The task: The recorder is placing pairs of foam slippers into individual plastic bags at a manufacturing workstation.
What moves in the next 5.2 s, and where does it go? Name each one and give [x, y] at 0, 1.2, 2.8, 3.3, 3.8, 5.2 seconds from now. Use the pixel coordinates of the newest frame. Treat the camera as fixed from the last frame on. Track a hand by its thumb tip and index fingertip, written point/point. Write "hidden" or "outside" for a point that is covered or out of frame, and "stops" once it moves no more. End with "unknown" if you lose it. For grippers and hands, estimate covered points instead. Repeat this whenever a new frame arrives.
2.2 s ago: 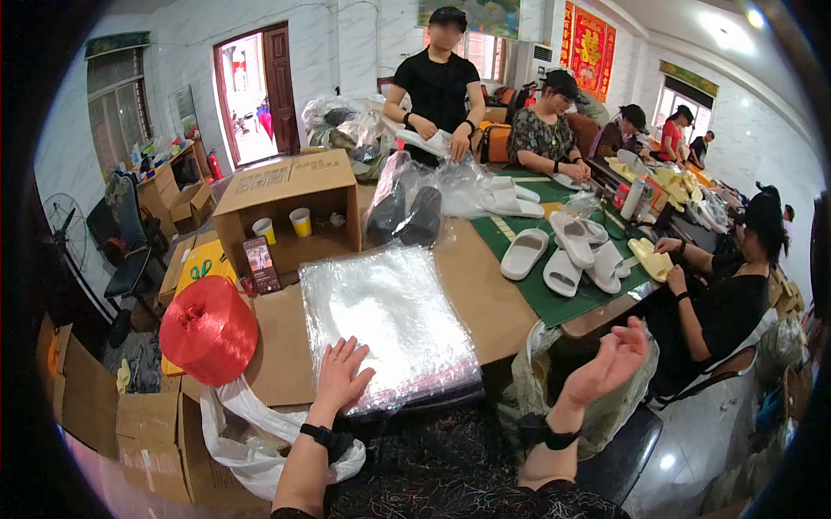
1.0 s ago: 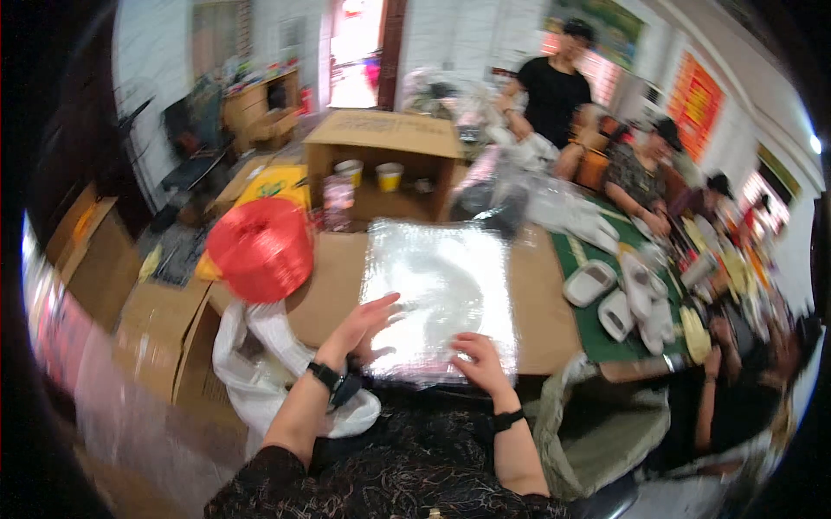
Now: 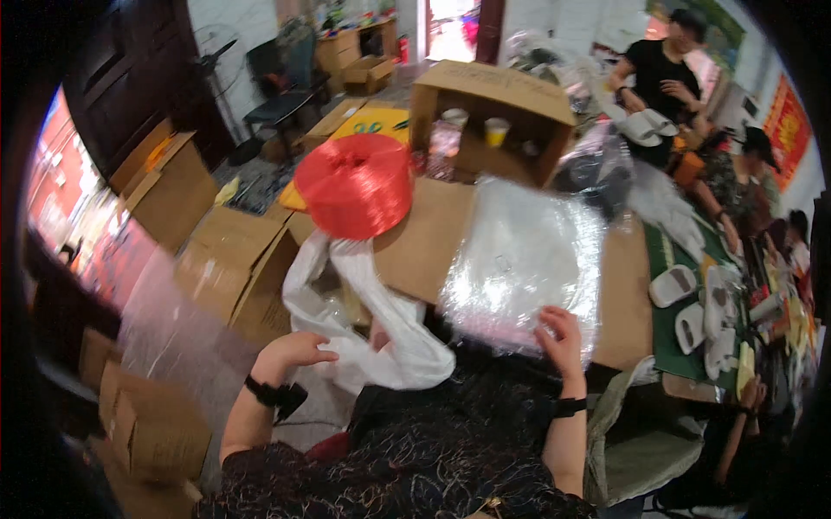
left hand: [325, 361]/[320, 338] [503, 308]/[511, 280] [495, 300]/[499, 278] [487, 303]/[491, 280] [484, 300]/[487, 278] [495, 305]/[499, 281]
right hand: [535, 333]/[541, 318] [526, 328]/[531, 316] outside outside [647, 379]/[651, 372] [546, 316]/[553, 308]

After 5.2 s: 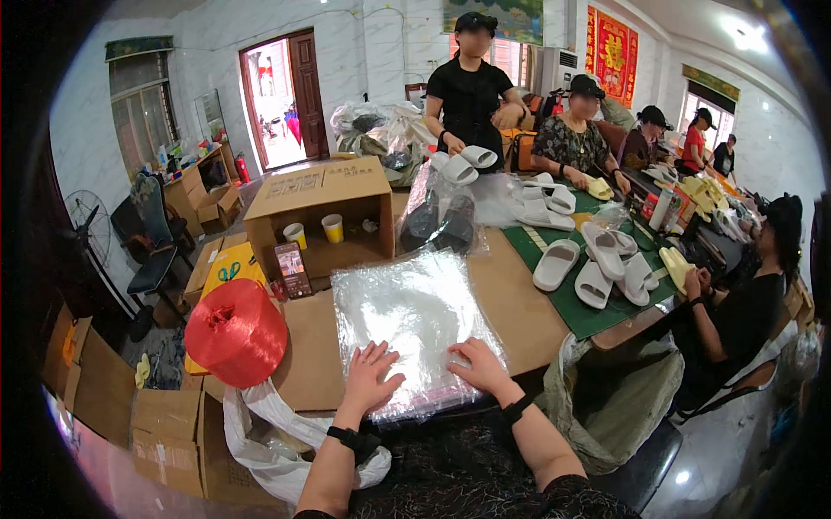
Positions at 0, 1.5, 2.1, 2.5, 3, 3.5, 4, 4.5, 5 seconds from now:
left hand: [402, 379]/[395, 357] [154, 423]/[135, 413] [217, 418]/[199, 400] [362, 358]/[357, 335] [386, 373]/[382, 352] stops

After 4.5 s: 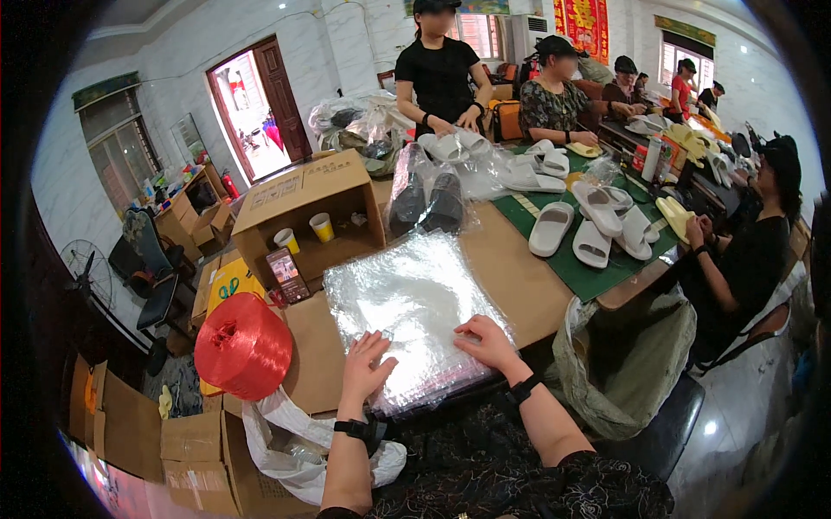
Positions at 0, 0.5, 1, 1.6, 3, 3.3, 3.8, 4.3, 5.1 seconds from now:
light grey foam slipper: [592, 243] [592, 243] [592, 243] [592, 243] [588, 239] [616, 249] [514, 291] [526, 307] [486, 261]
light grey foam slipper: hidden hidden hidden hidden hidden hidden [570, 292] [569, 299] [483, 187]
right hand: [458, 342]/[460, 332] [459, 341]/[461, 332] [467, 342]/[466, 332] [665, 307]/[674, 307] [560, 252]/[572, 243] [582, 267]/[592, 259] [492, 319]/[486, 310] [553, 279]/[561, 260] [509, 216]/[499, 228]

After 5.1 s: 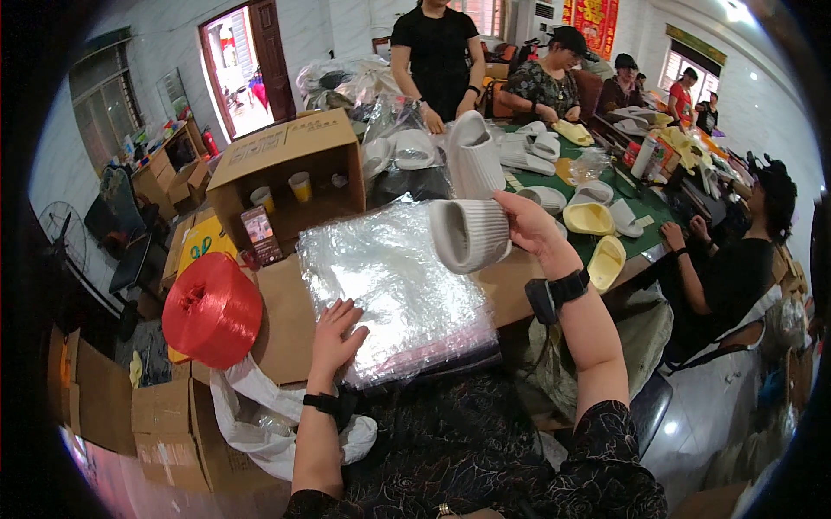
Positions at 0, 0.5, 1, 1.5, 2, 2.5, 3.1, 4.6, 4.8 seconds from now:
light grey foam slipper: [470, 235] [401, 297] [399, 308] [378, 299] [397, 291] stops
light grey foam slipper: [474, 158] [439, 268] [438, 269] [435, 277] [446, 270] stops
right hand: [498, 191]/[486, 202] [415, 283]/[415, 279] [427, 314]/[435, 287] [403, 291]/[436, 280] [410, 277]/[428, 277] stops

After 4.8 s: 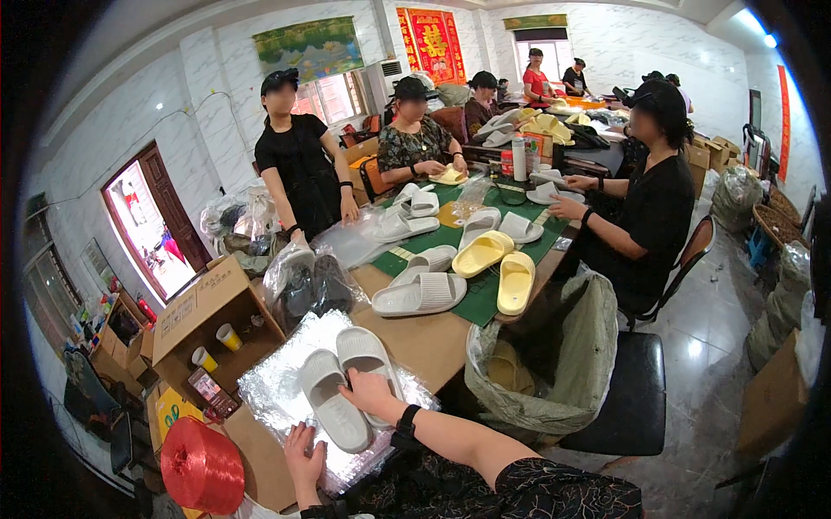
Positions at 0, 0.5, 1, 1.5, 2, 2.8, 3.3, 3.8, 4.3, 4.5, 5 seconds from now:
light grey foam slipper: [334, 400] [334, 400] [334, 400] [334, 400] [334, 400] [334, 400] [334, 400] [334, 400] [331, 397] [340, 390] [432, 361]
light grey foam slipper: [367, 363] [367, 363] [367, 363] [367, 363] [367, 363] [367, 363] [367, 363] [367, 363] [360, 363] [371, 358] [443, 327]
right hand: [340, 386]/[354, 379] [339, 386]/[354, 378] [341, 387]/[356, 379] [340, 386]/[354, 377] [341, 387]/[356, 379] [345, 393]/[357, 379] [483, 465]/[455, 473] [344, 394]/[362, 381] [341, 381]/[354, 374] [353, 375]/[368, 372] [445, 357]/[440, 354]

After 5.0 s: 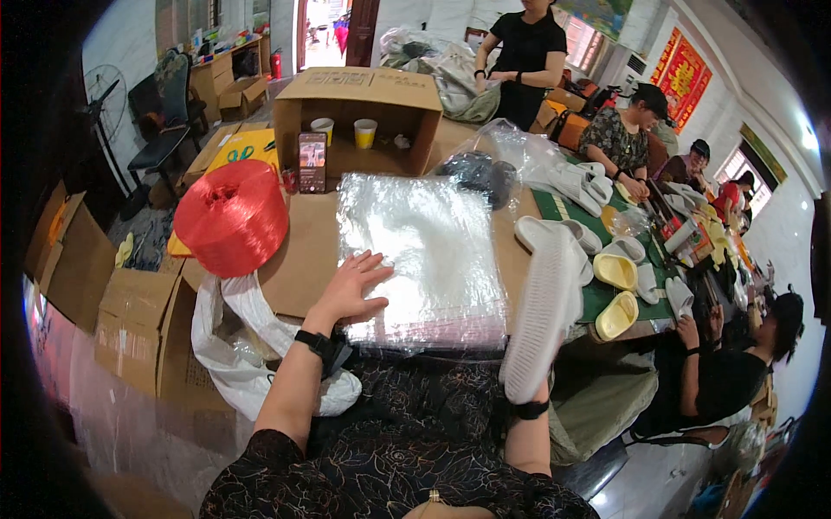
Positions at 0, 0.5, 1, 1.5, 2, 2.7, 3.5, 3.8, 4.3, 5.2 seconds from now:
light grey foam slipper: [543, 314] [550, 337] [531, 351] [510, 381] [461, 369] [429, 279] [413, 254] [413, 254] [411, 248] [404, 253]
light grey foam slipper: [570, 298] [577, 317] [519, 282] [470, 312] [501, 321] [480, 269] [460, 253] stops
left hand: [389, 300]/[395, 268] [406, 319]/[414, 294] [413, 298]/[417, 280] [411, 258]/[411, 261] [433, 280]/[443, 270] [456, 313]/[470, 303] [389, 284]/[378, 303] [390, 304]/[388, 309] [357, 276]/[355, 277] [376, 305]/[363, 285]
right hand: [545, 320]/[542, 312] [555, 340]/[553, 329] [533, 344]/[530, 332] [497, 383]/[495, 364] [485, 353]/[497, 352] [449, 285]/[459, 282] [524, 333]/[519, 334] [514, 292]/[515, 296] [520, 279]/[513, 279] [496, 299]/[504, 290]

